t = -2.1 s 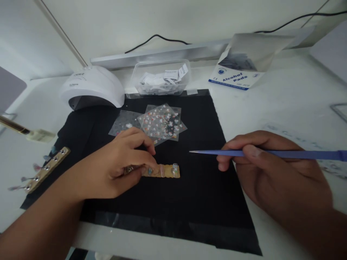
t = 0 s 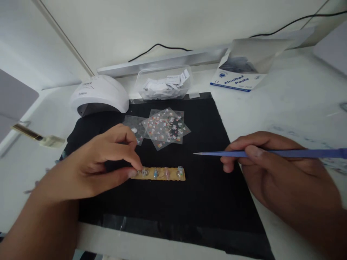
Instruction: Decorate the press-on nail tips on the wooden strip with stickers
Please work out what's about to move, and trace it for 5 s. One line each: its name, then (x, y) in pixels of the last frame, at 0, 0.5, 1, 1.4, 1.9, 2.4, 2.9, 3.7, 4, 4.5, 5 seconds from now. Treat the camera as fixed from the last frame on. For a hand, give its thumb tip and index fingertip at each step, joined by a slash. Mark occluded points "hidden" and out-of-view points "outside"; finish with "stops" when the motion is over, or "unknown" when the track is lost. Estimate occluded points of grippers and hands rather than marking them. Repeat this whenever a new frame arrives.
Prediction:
purple tweezers: hidden (289, 156) (286, 157) (286, 156) (279, 151) (280, 155) (181, 106) (182, 118) hidden hidden hidden
clear sticker sheet with blue, pink and white stickers: (136, 129) (136, 129) (136, 129) (136, 129) (133, 130) (139, 128) (139, 121) (135, 116) (107, 127) hidden (134, 184)
left hand: (133, 162)/(145, 172) (152, 167)/(161, 181) (149, 167)/(161, 181) (151, 168)/(159, 182) (129, 125)/(128, 115) (137, 135)/(131, 119) (136, 131)/(133, 120) (132, 129)/(106, 85) (123, 138)/(118, 107) (139, 173)/(144, 157) (147, 170)/(142, 142)

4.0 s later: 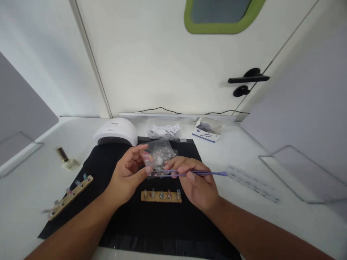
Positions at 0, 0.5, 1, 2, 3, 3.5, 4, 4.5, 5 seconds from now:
purple tweezers: (190, 173) (207, 192) (205, 192) (205, 192) (202, 193) (201, 193) (201, 194) stops
clear sticker sheet with blue, pink and white stickers: (159, 160) (171, 187) (170, 185) (168, 183) (167, 196) (166, 196) (163, 205) (160, 206) (159, 207)
small yellow sticker: hidden (160, 182) (162, 181) hidden hidden hidden (162, 195) (160, 196) (159, 198)
left hand: (152, 166)/(148, 148) (157, 189)/(165, 176) (163, 186)/(164, 169) (160, 183)/(165, 178) (163, 193)/(166, 192) (162, 193)/(167, 191) (162, 193)/(168, 191) (160, 190)/(165, 194) (159, 190)/(165, 195)
right hand: (188, 173)/(181, 173) (205, 191)/(194, 190) (201, 191)/(191, 188) (201, 192)/(188, 188) (202, 198)/(187, 194) (201, 197)/(186, 190) (197, 196)/(184, 193) (194, 199)/(181, 197) (195, 200)/(182, 196)

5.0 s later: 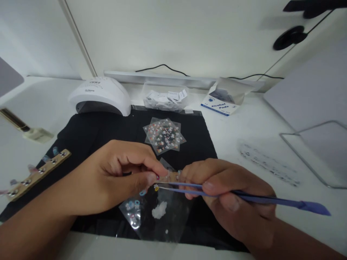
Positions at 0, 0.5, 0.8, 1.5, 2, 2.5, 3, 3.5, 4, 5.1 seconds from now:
purple tweezers: (241, 196) (238, 197) (237, 198) (237, 200) (239, 201) (238, 199) (238, 189) (263, 194) (247, 188) (229, 178)
clear sticker sheet with blue, pink and white stickers: (157, 205) (156, 203) (155, 204) (154, 204) (154, 205) (154, 204) (153, 192) (137, 134) (145, 132) (145, 132)
small yellow sticker: (156, 188) (155, 187) (154, 187) (154, 190) (155, 190) (155, 192) (159, 189) (166, 175) hidden hidden
left hand: (158, 175)/(167, 183) (159, 174)/(169, 180) (158, 174)/(168, 181) (157, 175)/(169, 182) (157, 175)/(172, 180) (158, 175)/(171, 181) (151, 159)/(162, 160) (132, 127)/(129, 122) (157, 170)/(161, 166) (168, 176)/(171, 175)
right hand: (224, 199)/(205, 195) (220, 197)/(198, 192) (221, 198)/(199, 197) (222, 203)/(200, 203) (222, 201)/(200, 204) (222, 199)/(202, 203) (224, 186)/(207, 187) (241, 177)/(226, 176) (222, 175)/(212, 176) (203, 171)/(196, 169)

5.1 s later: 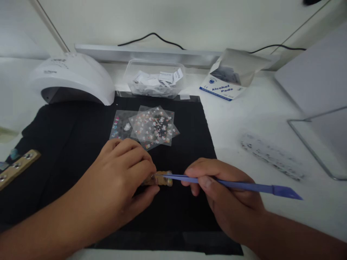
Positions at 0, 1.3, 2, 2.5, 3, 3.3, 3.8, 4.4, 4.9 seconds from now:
purple tweezers: (229, 186) (226, 183) (228, 183) (238, 165) (237, 158) (236, 151) (236, 148) (240, 147) (240, 147)
left hand: (154, 177)/(157, 176) (154, 177)/(156, 175) (153, 182)/(157, 186) (148, 173)/(158, 181) (144, 169)/(165, 178) (150, 168)/(160, 180) (146, 171)/(163, 183) (110, 121)/(115, 111) (125, 130)/(116, 111)
right hand: (196, 173)/(185, 174) (194, 172)/(184, 173) (194, 171)/(184, 173) (205, 151)/(201, 154) (209, 145)/(206, 149) (213, 138)/(212, 141) (216, 135)/(213, 139) (220, 134)/(214, 137) (220, 135)/(214, 138)

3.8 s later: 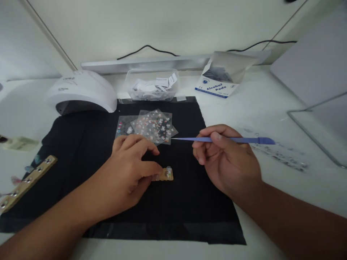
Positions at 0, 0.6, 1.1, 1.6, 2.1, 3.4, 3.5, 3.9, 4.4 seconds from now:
purple tweezers: (223, 140) (227, 139) (227, 139) (229, 142) (237, 145) hidden hidden hidden hidden
left hand: (148, 167)/(164, 178) (114, 126)/(118, 117) (128, 134)/(119, 117) (123, 131)/(119, 123) (129, 133)/(133, 123) (153, 184)/(154, 153) (149, 181)/(150, 152) (148, 186)/(150, 155) (144, 174)/(148, 158)
right hand: (206, 130)/(203, 134) (209, 129)/(205, 132) (209, 130)/(205, 133) (211, 132)/(206, 136) (219, 135)/(214, 138) unknown

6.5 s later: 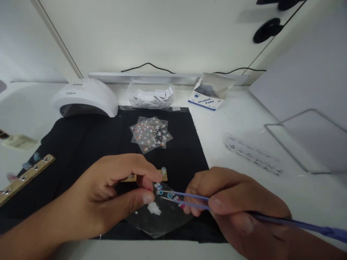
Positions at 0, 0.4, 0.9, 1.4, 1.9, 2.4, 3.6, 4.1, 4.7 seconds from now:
purple tweezers: (256, 216) (256, 216) (247, 217) (246, 213) (238, 206) (232, 205) (228, 205) (227, 209) (229, 208)
clear sticker sheet with blue, pink and white stickers: (158, 208) (164, 203) (164, 202) (168, 203) (164, 222) (163, 229) (155, 231) (153, 237) (156, 235)
left hand: (155, 193)/(163, 187) (157, 191)/(166, 187) (154, 188)/(163, 190) (155, 189)/(162, 193) (156, 201)/(163, 203) (157, 207)/(161, 213) (156, 209)/(160, 217) (156, 209)/(160, 219) (155, 211)/(161, 223)
right hand: (237, 218)/(209, 210) (242, 224)/(215, 213) (243, 229)/(211, 212) (241, 223)/(208, 207) (238, 216)/(206, 210) (234, 215)/(203, 212) (233, 218)/(204, 216) (230, 219)/(203, 219) (231, 225)/(205, 223)

